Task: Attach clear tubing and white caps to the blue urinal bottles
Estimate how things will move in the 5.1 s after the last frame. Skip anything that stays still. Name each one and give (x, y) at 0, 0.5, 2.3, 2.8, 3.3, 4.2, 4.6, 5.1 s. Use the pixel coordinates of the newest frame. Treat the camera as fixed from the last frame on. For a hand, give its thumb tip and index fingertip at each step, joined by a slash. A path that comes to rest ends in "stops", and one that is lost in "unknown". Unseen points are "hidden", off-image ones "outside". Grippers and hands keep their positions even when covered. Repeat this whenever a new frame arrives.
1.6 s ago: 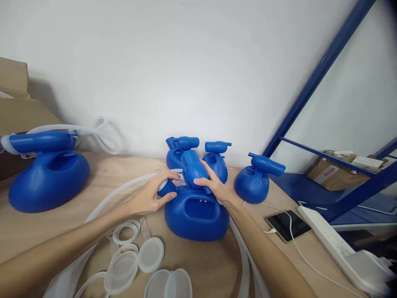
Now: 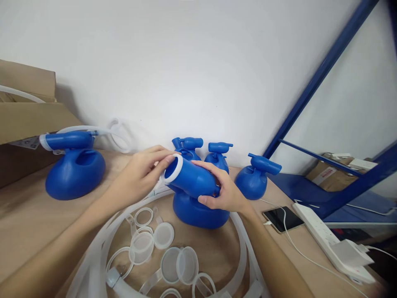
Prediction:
blue funnel cup: (192, 177) (193, 174) (215, 168) (201, 180) (192, 189) (188, 168) (193, 196) (187, 179)
white plastic ring: (173, 169) (174, 165) (193, 161) (179, 178) hidden hidden hidden hidden
translucent white cap with strap: (164, 235) (164, 235) hidden (174, 178) (165, 180) (165, 150) (166, 186) (178, 162)
left hand: (175, 154)/(179, 159) (180, 157)/(189, 144) unknown
right hand: (196, 198)/(191, 161) (199, 189)/(190, 159) (214, 181)/(213, 155) (203, 194)/(197, 164) (199, 177)/(183, 174) (184, 181)/(178, 162) (185, 215)/(186, 164) (175, 192)/(185, 168)

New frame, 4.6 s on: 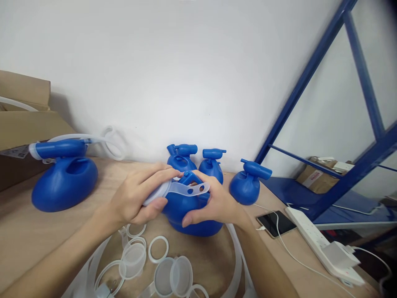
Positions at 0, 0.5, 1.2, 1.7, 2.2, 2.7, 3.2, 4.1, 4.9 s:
blue urinal bottle: (196, 222) (196, 222) (196, 222) (196, 222) (196, 222) (196, 222) (196, 222) (204, 204) (235, 194)
blue funnel cup: (185, 202) (180, 185) (181, 188) (180, 191) (182, 188) (182, 194) (175, 180) (201, 176) (220, 168)
translucent white cap with strap: (159, 193) (171, 169) (169, 176) (166, 178) (171, 181) (173, 186) (164, 181) (200, 191) (216, 183)
left hand: (166, 194)/(178, 173) (173, 167)/(175, 170) (176, 172)/(181, 174) (181, 175)/(181, 176) (182, 178)/(184, 181) (181, 181)/(183, 182) (175, 192)/(180, 178) (167, 187)/(171, 183) (162, 176)/(160, 171)
right hand: (177, 220)/(179, 170) (169, 199)/(178, 174) (187, 178)/(177, 169) (186, 180)/(179, 178) (187, 189)/(185, 187) (190, 192)/(196, 196) (197, 198)/(194, 182) (209, 189)/(209, 184) (231, 180)/(232, 179)

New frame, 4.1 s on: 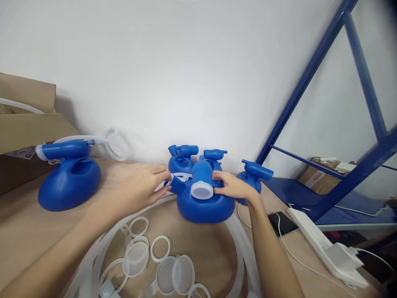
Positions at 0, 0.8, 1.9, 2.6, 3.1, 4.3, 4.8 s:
blue urinal bottle: (205, 204) (236, 194) (235, 191) (225, 193) (203, 190) (197, 208) (191, 206)
blue funnel cup: (202, 176) (221, 169) (220, 166) (223, 162) (205, 169) (195, 181) (190, 185)
translucent white cap with strap: (202, 191) (217, 184) (217, 179) (228, 177) (204, 192) (198, 198) (190, 201)
clear corrugated tube with end cap: (96, 245) (96, 245) (115, 207) (108, 206) (111, 198) (83, 214) (106, 215)
left hand: (169, 187)/(172, 183) (163, 177)/(162, 171) (160, 170)/(161, 167) (168, 171)/(170, 164) (177, 174)/(168, 159) (176, 192)/(168, 181) (176, 193)/(174, 172)
right hand: (210, 189)/(210, 184) (232, 180)/(233, 179) (232, 177)/(232, 177) (228, 173)/(225, 171) (211, 176)/(209, 173) (202, 189)/(195, 183) (192, 197)/(186, 187)

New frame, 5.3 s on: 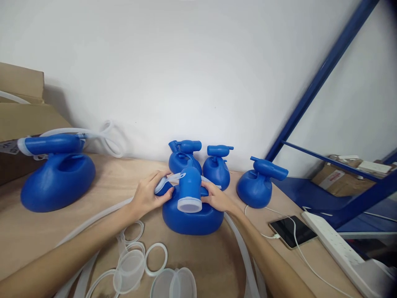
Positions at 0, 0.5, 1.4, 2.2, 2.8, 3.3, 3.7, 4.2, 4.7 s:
blue urinal bottle: (193, 214) (193, 215) (193, 215) (188, 214) (191, 208) (217, 168) (208, 176) (191, 220) (176, 241)
blue funnel cup: (190, 186) (190, 185) (190, 185) (189, 185) (205, 173) (248, 150) (231, 153) (197, 172) (176, 197)
translucent white cap with strap: (190, 205) (190, 204) (189, 204) (188, 204) (208, 188) (256, 146) (239, 148) (199, 186) (173, 219)
clear corrugated tube with end cap: (99, 215) (91, 204) (89, 204) (88, 210) (80, 202) (115, 187) (124, 174) (54, 174) (44, 188)
left hand: (171, 185)/(171, 175) (171, 190)/(180, 177) (174, 186)/(177, 183) (176, 188)/(175, 188) (149, 183)/(159, 155) (133, 151)/(150, 147) (162, 194)/(169, 188) (156, 191)/(156, 191) (161, 170)/(159, 175)
right hand: (193, 198)/(186, 188) (191, 199)/(188, 191) (190, 199)/(187, 189) (190, 198)/(186, 187) (199, 191)/(200, 182) (229, 161)/(231, 165) (217, 165)/(219, 168) (197, 197)/(194, 183) (193, 185)/(185, 184)

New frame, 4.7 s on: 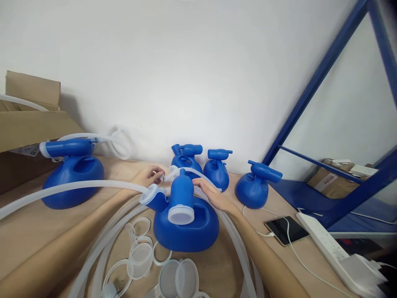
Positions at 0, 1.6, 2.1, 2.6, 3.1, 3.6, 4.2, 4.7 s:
blue urinal bottle: (186, 226) (186, 226) (186, 226) (186, 226) (184, 218) (185, 219) (186, 221) (189, 223)
blue funnel cup: (182, 196) (182, 196) (182, 196) (182, 196) (179, 185) stops
clear corrugated tube with end cap: (68, 186) (72, 181) (67, 192) (65, 221) (85, 198) (88, 195) (89, 198) (96, 199)
left hand: (166, 173)/(164, 177) (119, 147)/(126, 150) unknown
right hand: (196, 186)/(188, 186) (221, 172)/(211, 163) (235, 171)/(223, 163) (210, 164)/(198, 155) (218, 167)/(208, 160) (215, 169)/(202, 163) (212, 165)/(204, 167) (198, 160)/(204, 174)

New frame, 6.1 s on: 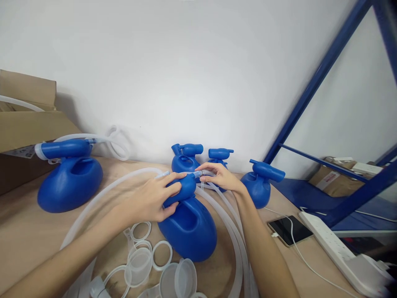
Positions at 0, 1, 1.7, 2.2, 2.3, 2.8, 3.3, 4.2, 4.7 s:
blue urinal bottle: (189, 229) (190, 230) (191, 227) (191, 223) (191, 223) (180, 175) (148, 166) (145, 169) (136, 164)
blue funnel cup: (182, 188) (182, 187) (181, 185) (183, 184) (182, 185) (153, 145) (130, 146) (130, 148) (127, 146)
translucent white cap with strap: hidden hidden hidden hidden (167, 198) (136, 158) (119, 154) hidden hidden
clear corrugated tube with end cap: (93, 202) (94, 201) (97, 200) (98, 197) (95, 195) (255, 196) (121, 251) (111, 252) (94, 250)
left hand: (175, 202)/(176, 198) (175, 201)/(175, 196) (176, 199)/(174, 197) (179, 197)/(177, 183) (180, 199)/(180, 176) (159, 158)/(148, 137) (135, 151)/(123, 141) (139, 166)/(141, 158) (131, 166)/(135, 152)
right hand: (198, 179)/(194, 172) (195, 178)/(191, 171) (198, 175)/(190, 167) (201, 181)/(194, 164) (208, 182)/(202, 161) (237, 165)/(236, 145) (204, 185)/(199, 177) (194, 165)/(196, 159) (192, 150)/(194, 149)

